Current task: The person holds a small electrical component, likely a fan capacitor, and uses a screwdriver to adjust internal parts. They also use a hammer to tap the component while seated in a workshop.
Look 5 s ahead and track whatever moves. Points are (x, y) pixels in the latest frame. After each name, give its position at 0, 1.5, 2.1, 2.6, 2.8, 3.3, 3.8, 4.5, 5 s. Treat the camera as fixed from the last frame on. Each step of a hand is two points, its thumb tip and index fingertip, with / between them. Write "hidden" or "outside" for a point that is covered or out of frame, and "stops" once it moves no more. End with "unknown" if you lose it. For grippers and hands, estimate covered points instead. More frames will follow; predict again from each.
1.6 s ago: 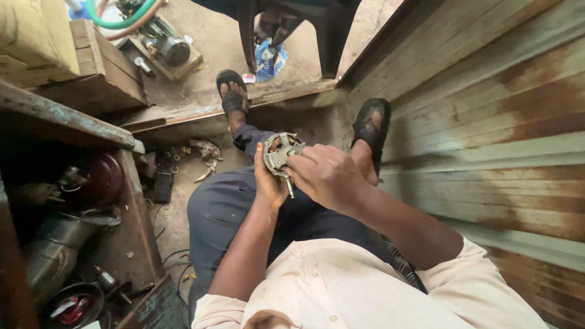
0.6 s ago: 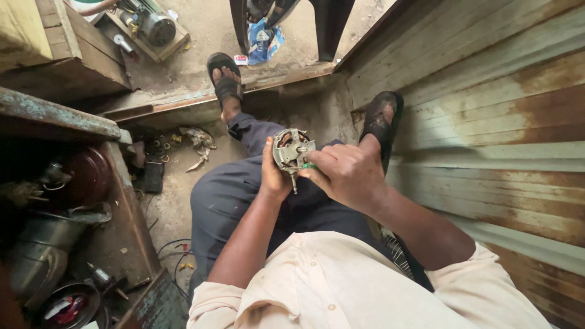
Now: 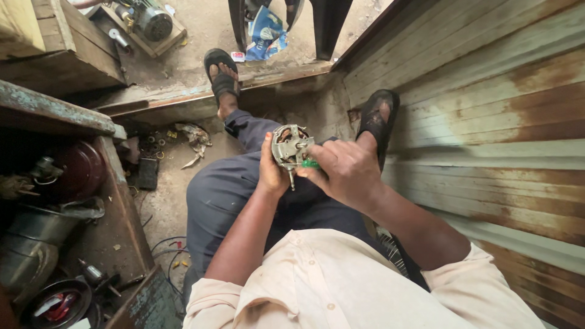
small grey metal fan motor: (292, 146) (298, 144) (297, 144) (297, 142) (297, 141) (297, 141) (299, 142) (300, 144) (301, 139)
green-handled screwdriver: (309, 164) (310, 164) (335, 157) (354, 158) (351, 157) (356, 164) hidden hidden hidden
left hand: (265, 135)/(292, 132) (272, 134)/(298, 129) (274, 134)/(296, 130) (277, 131)/(300, 127) (275, 134)/(296, 133) (278, 133)/(297, 133) (279, 135)/(296, 133) (279, 137)/(295, 134) (283, 132)/(297, 128)
right hand: (304, 173)/(311, 152) (322, 168)/(311, 156) (325, 161)/(322, 146) (299, 168)/(288, 155) (297, 175)/(291, 165) (297, 172)/(295, 165) (298, 172)/(295, 165) (302, 173)/(300, 167) (305, 166)/(300, 159)

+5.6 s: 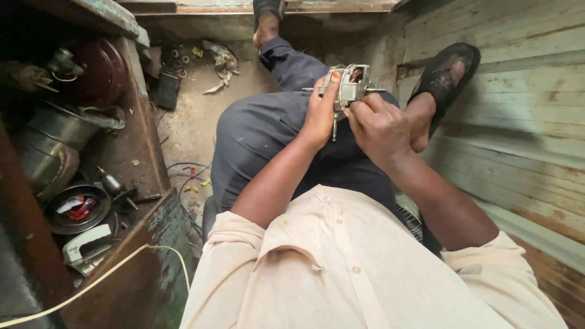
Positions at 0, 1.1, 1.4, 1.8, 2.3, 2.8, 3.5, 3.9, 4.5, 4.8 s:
small grey metal fan motor: (350, 86) (347, 88) (346, 88) (348, 90) (349, 91) (350, 94) (341, 94) stops
long thin metal bolt: hidden hidden hidden hidden hidden hidden (389, 95) (386, 84) (348, 114) (349, 111)
left hand: (333, 77)/(342, 77) (330, 76)/(343, 76) (329, 76)/(343, 75) (330, 78)/(343, 78) (333, 79)/(343, 79) (335, 81)/(343, 81) (318, 78)/(345, 77) stops
right hand: (348, 113)/(352, 111) (349, 114)/(353, 109) (346, 119)/(354, 109) (347, 117)/(353, 109) (351, 116)/(357, 112) (358, 119)/(366, 118) (395, 108)/(397, 93) (391, 93)/(394, 85) (359, 122)/(361, 115) (356, 120)/(357, 114)

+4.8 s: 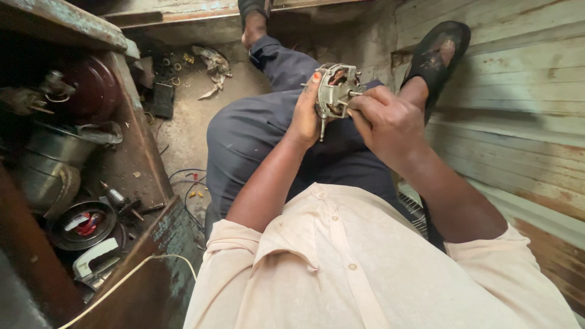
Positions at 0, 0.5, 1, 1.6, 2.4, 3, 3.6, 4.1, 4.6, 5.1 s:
left hand: (312, 74)/(338, 70) (316, 75)/(337, 69) (316, 73)/(338, 71) (314, 74)/(336, 70) (315, 75)/(335, 71) (309, 73)/(336, 71) (321, 76)/(346, 77) stops
right hand: (351, 112)/(351, 105) (355, 110)/(352, 104) (353, 108)/(348, 98) (345, 102)/(354, 98) (344, 96)/(367, 107) (384, 82)/(392, 71) (367, 78)/(372, 77) (371, 78)/(371, 75) (368, 80)/(370, 77) (368, 82)/(367, 73)

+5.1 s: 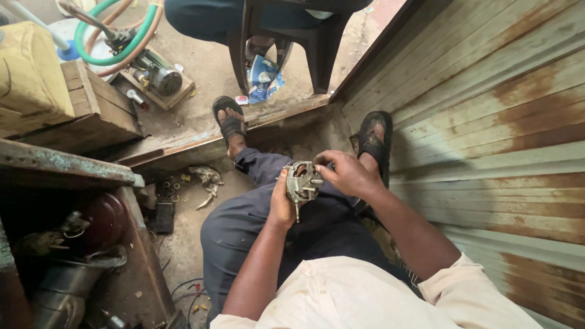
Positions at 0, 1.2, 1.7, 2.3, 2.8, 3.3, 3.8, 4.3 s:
small grey metal fan motor: (303, 181) (304, 182) (304, 182) (305, 184) (305, 184) (295, 183) (291, 171) (293, 172)
long thin metal bolt: (310, 189) (311, 190) (311, 189) (312, 193) (312, 193) (305, 183) (298, 174) (302, 176)
long thin metal bolt: hidden hidden (317, 168) (319, 170) (321, 171) (307, 181) (292, 193) (289, 194)
left hand: (281, 170)/(303, 167) (284, 170)/(304, 168) (283, 171)/(303, 167) (285, 172)/(305, 169) (285, 173)/(306, 170) (271, 172)/(293, 162) stops
right hand: (318, 167)/(316, 160) (319, 168)/(317, 163) (321, 169)/(319, 163) (324, 172)/(322, 167) (324, 175)/(324, 168) (335, 180)/(334, 175) (305, 202)/(301, 197) (300, 201)/(295, 195)

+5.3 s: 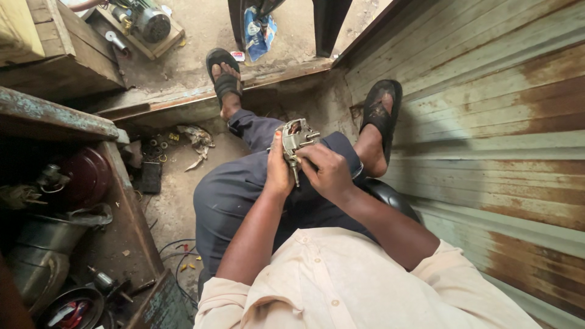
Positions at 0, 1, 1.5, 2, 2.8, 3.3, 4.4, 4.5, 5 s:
green-handled screwdriver: hidden hidden hidden hidden (338, 163) (318, 159) (316, 158) (317, 158) (323, 151)
right hand: (301, 159)/(300, 151) (294, 160)/(295, 154) (322, 149)/(324, 149) (346, 135)/(342, 133) (336, 161)/(359, 141) (310, 159)/(323, 142) (308, 156)/(323, 140) (308, 156)/(322, 141) (308, 152)/(325, 133)

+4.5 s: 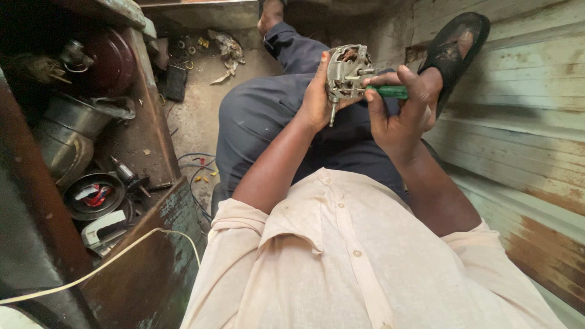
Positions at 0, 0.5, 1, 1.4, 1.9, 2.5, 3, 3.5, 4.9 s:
green-handled screwdriver: (382, 90) (392, 83) (382, 85) (382, 90) (376, 96) (389, 93) (381, 98) (377, 99) (392, 98)
left hand: (319, 55)/(352, 57) (325, 50)/(357, 50) (315, 55)/(347, 58) (318, 57)/(350, 56) (320, 56)/(349, 56) (325, 57)/(354, 57) (325, 57)/(353, 59) (325, 59)/(351, 59) (333, 59)/(346, 56)
right hand: (369, 87)/(400, 68) (371, 82)/(406, 59) (364, 90)/(398, 64) (367, 88)/(398, 75) (373, 88)/(395, 76) (370, 96)/(388, 77) (369, 99)/(387, 77) (369, 107)/(389, 72) (395, 99)/(414, 84)

